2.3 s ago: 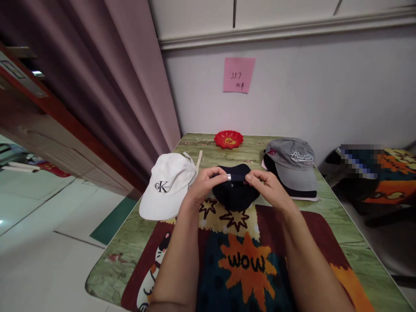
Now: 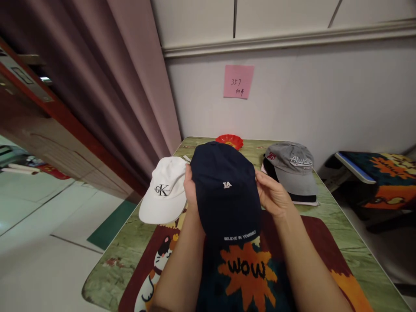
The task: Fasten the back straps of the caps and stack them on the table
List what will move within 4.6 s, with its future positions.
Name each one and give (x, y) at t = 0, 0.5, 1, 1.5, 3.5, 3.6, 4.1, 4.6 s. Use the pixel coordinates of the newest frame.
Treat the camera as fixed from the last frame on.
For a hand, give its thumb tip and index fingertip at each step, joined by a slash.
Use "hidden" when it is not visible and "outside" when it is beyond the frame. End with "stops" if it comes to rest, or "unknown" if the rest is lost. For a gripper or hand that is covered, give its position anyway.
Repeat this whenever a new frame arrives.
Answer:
navy baseball cap: (225, 189) (242, 186) (226, 167) (293, 126) (295, 160) stops
white CK logo cap: (164, 189) (164, 189) (164, 189) (164, 189) (177, 166) (200, 164) (255, 172) (242, 180)
left hand: (190, 162)/(209, 155) (208, 163)/(227, 155) (203, 158)/(214, 152) (229, 165)/(234, 166) (166, 161)/(163, 164) (183, 160)/(179, 163) (230, 172)/(223, 174) unknown
right hand: (254, 176)/(245, 171) (270, 176)/(262, 164) (262, 162)/(247, 162) (300, 157)/(303, 151) (282, 165)/(282, 161) (265, 167)/(261, 165) (276, 167)/(279, 152) (259, 178)/(260, 171)

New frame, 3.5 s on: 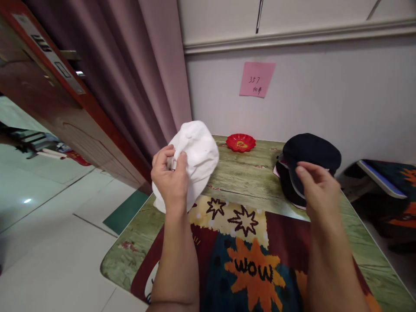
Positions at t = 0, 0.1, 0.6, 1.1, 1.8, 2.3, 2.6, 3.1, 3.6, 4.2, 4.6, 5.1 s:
white CK logo cap: (192, 160) (216, 159) (273, 172) (256, 179) (259, 191) (257, 197) (258, 198) (262, 198) (256, 193) (255, 188) stops
left hand: (184, 154)/(180, 156) (201, 154)/(197, 156) (245, 170)/(237, 171) unknown
right hand: (300, 167)/(300, 164) (282, 167)/(276, 165) (296, 168)/(299, 153) (275, 178)/(275, 172) (273, 179)/(273, 182) (265, 174)/(263, 180) (263, 175)/(262, 182) (263, 176)/(263, 182) (275, 166)/(264, 173) (261, 175)/(259, 180) stops

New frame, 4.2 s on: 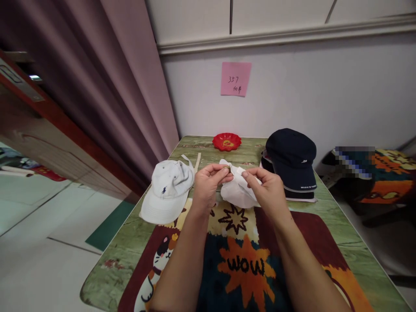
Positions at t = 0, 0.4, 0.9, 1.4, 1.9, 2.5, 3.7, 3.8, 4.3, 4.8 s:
left hand: (232, 168)/(226, 168) (233, 170)/(231, 169) (235, 170)/(234, 170) (240, 175)/(238, 174) (235, 173)/(234, 174) (233, 174)/(233, 174) (230, 180)/(230, 180) (229, 180)/(229, 180) (232, 181)/(231, 181) (224, 172)/(222, 171)
right hand: (244, 174)/(243, 179) (243, 173)/(243, 179) (242, 175)/(241, 180) (243, 177)/(243, 183) (249, 177)/(247, 180) (246, 177)/(244, 180) (248, 176)/(242, 181) (249, 176)/(244, 183) (248, 181)/(248, 185) (254, 202)/(249, 184)

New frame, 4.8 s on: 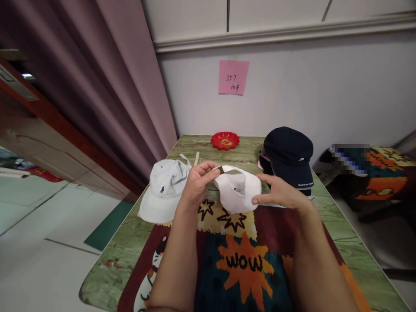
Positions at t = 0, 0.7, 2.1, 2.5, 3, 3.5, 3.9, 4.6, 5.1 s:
white CK logo cap: (238, 189) (250, 177) (240, 125) (301, 137) (291, 150) (289, 149) (292, 147) (289, 152) (287, 155)
left hand: (222, 171)/(220, 170) (218, 177)/(233, 168) (203, 154)/(212, 157) (216, 161)/(218, 163) (213, 160)/(214, 162) (220, 163)/(220, 166) (221, 164)/(221, 167) (223, 166)/(223, 169) (175, 171)/(164, 169)
right hand: (252, 200)/(247, 183) (270, 162)/(269, 157) (264, 160)/(263, 155) (310, 163)/(311, 167) (313, 169)/(336, 168) (273, 177)/(307, 160) (282, 173)/(312, 165) unknown

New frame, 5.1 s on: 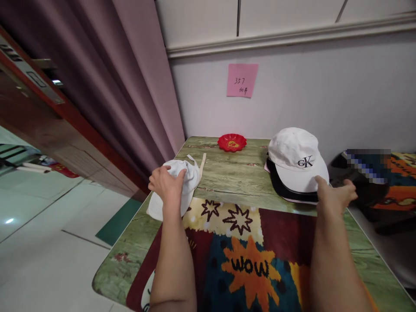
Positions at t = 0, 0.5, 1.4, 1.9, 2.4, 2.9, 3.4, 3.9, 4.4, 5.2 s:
pale blue polo logo cap: (179, 183) (187, 172) (256, 185) (245, 180) (248, 191) (245, 196) (245, 192) (238, 187) (240, 185) (245, 186)
left hand: (183, 170)/(172, 169) (176, 159)/(176, 162) unknown
right hand: (315, 178)/(344, 180) (298, 162)/(300, 158) (273, 184)/(266, 167) (264, 179)/(264, 169) (265, 179)/(260, 176) (248, 180)/(248, 172) (249, 175)/(246, 167) (246, 175)/(242, 167) (258, 171)/(261, 164) (253, 173)/(252, 179)

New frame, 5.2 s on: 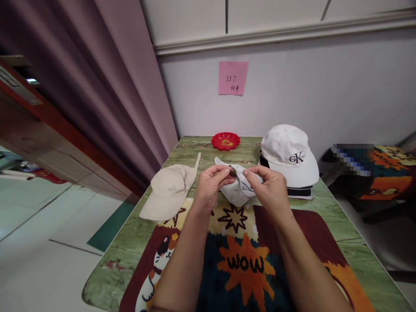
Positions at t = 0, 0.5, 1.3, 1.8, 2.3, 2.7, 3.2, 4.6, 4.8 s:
left hand: (233, 169)/(231, 170) (240, 176)/(233, 174) (234, 172)/(230, 171) (236, 173)/(232, 172) (239, 176)/(237, 175) (238, 178)/(234, 176) (237, 177)/(232, 176) (225, 179)/(224, 184) (225, 181)/(224, 184)
right hand: (245, 172)/(245, 177) (244, 171)/(242, 176) (242, 173)/(241, 179) (243, 178)/(243, 183) (243, 179)/(244, 186) (246, 178)/(248, 183) (243, 179)/(244, 183) (240, 183)/(239, 187) (239, 183)/(238, 186)

